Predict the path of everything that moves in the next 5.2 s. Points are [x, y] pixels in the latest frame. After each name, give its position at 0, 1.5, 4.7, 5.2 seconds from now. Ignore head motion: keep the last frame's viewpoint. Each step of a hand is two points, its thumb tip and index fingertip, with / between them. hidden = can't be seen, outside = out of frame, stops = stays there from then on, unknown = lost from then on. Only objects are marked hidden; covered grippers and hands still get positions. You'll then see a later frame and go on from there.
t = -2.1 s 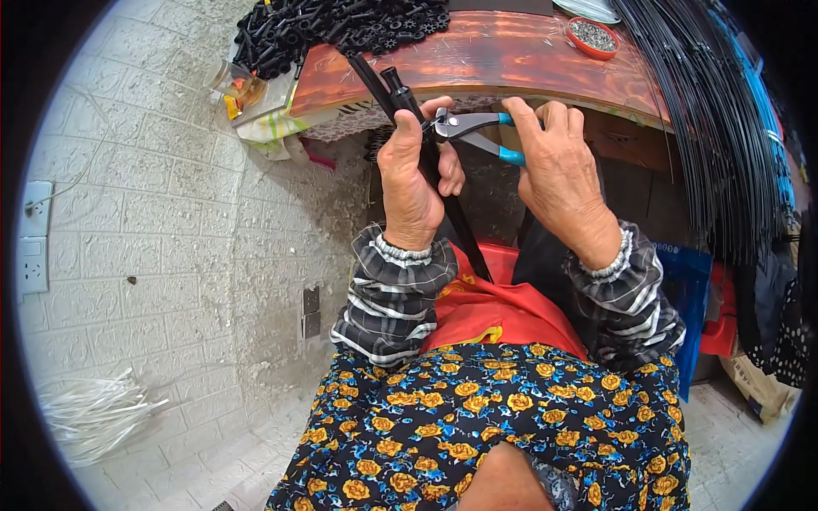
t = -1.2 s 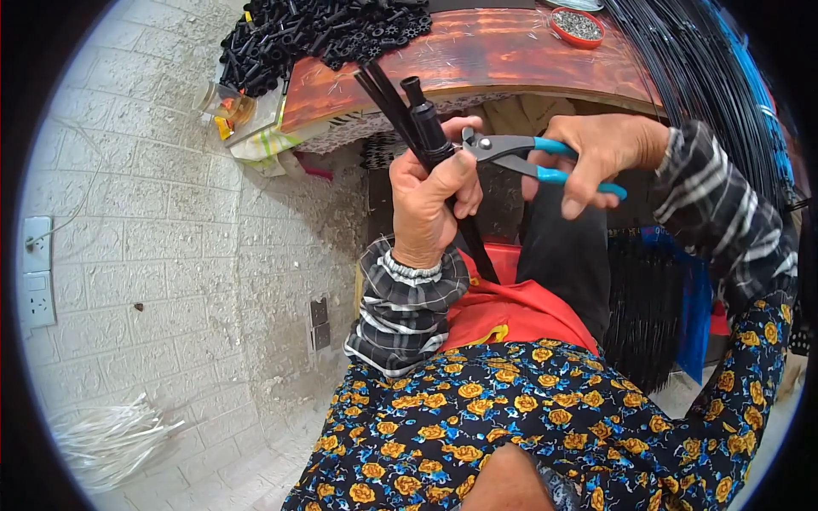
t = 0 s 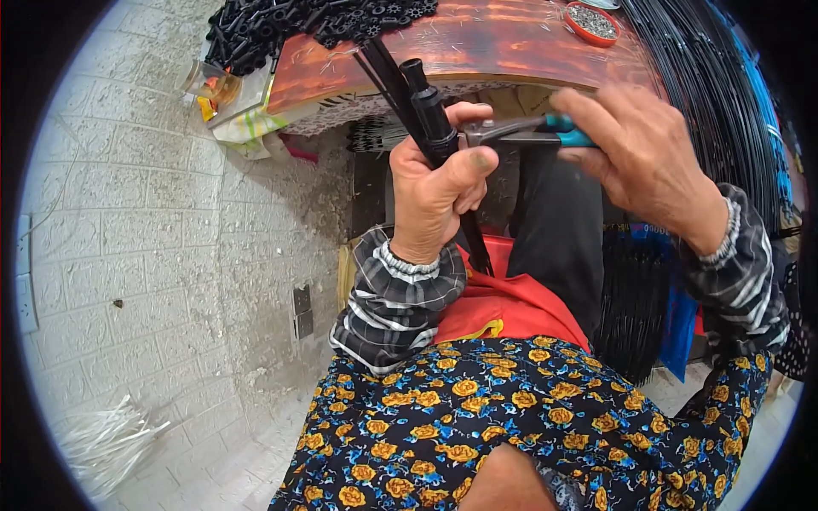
black umbrella shaft and rib assembly: [437, 146] [434, 146] [412, 151] [407, 167]
left hand: [492, 155]/[486, 112] [364, 112]/[472, 114] [330, 117]/[456, 121] [328, 133]/[458, 125]
right hand: [565, 162]/[568, 111] [549, 152]/[550, 128] unknown

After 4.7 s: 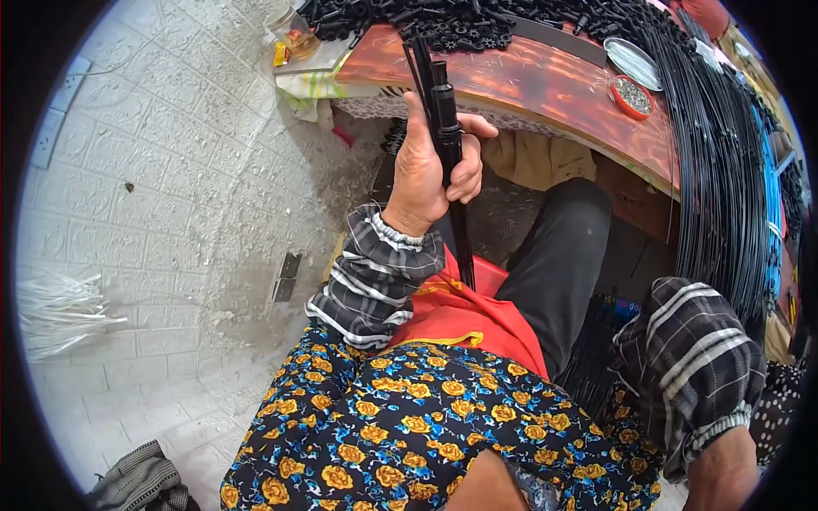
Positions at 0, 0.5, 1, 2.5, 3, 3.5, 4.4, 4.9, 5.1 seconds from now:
black umbrella shaft and rib assembly: [447, 147] [440, 157] [446, 147] [453, 138] [458, 137] [448, 143] [468, 127] stops
blue-handled end-cutting pliers: hidden hidden hidden [525, 142] [516, 150] [514, 147] [615, 71] [653, 74] [636, 73]
left hand: [394, 96]/[490, 136] [390, 106]/[490, 139] [373, 94]/[495, 98] [404, 91]/[494, 112] [404, 91]/[496, 113] [398, 96]/[483, 109] [425, 84]/[500, 111] [433, 85]/[502, 111] [482, 101]/[509, 106]

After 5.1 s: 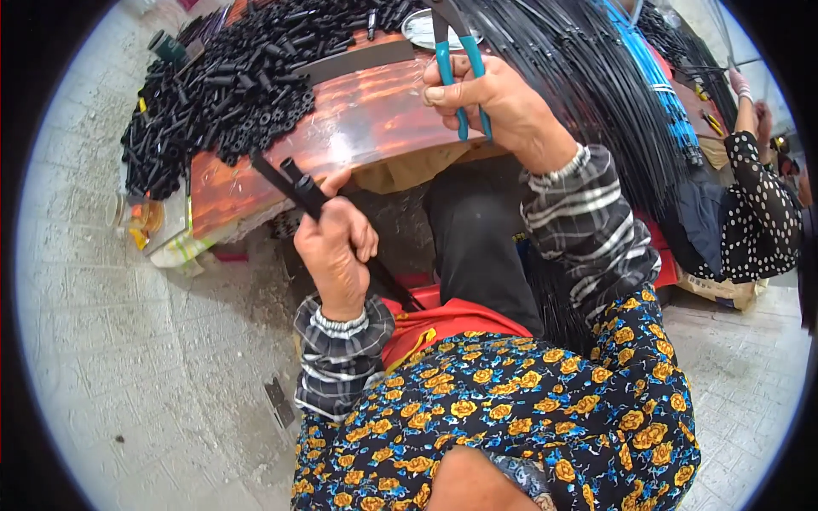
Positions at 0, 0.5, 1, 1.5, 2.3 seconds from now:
blue-handled end-cutting pliers: [456, 54] [396, 143] [405, 137] [392, 123] [406, 137]
small metal pin: hidden hidden [367, 201] [360, 178] hidden
left hand: [324, 203]/[352, 175] [366, 208]/[348, 184] [370, 211]/[354, 185] [349, 207]/[358, 176] [293, 214]/[356, 174]
right hand: [429, 96]/[429, 85] [363, 189]/[356, 174] [377, 194]/[374, 179] [365, 195]/[366, 185] [357, 195]/[356, 185]

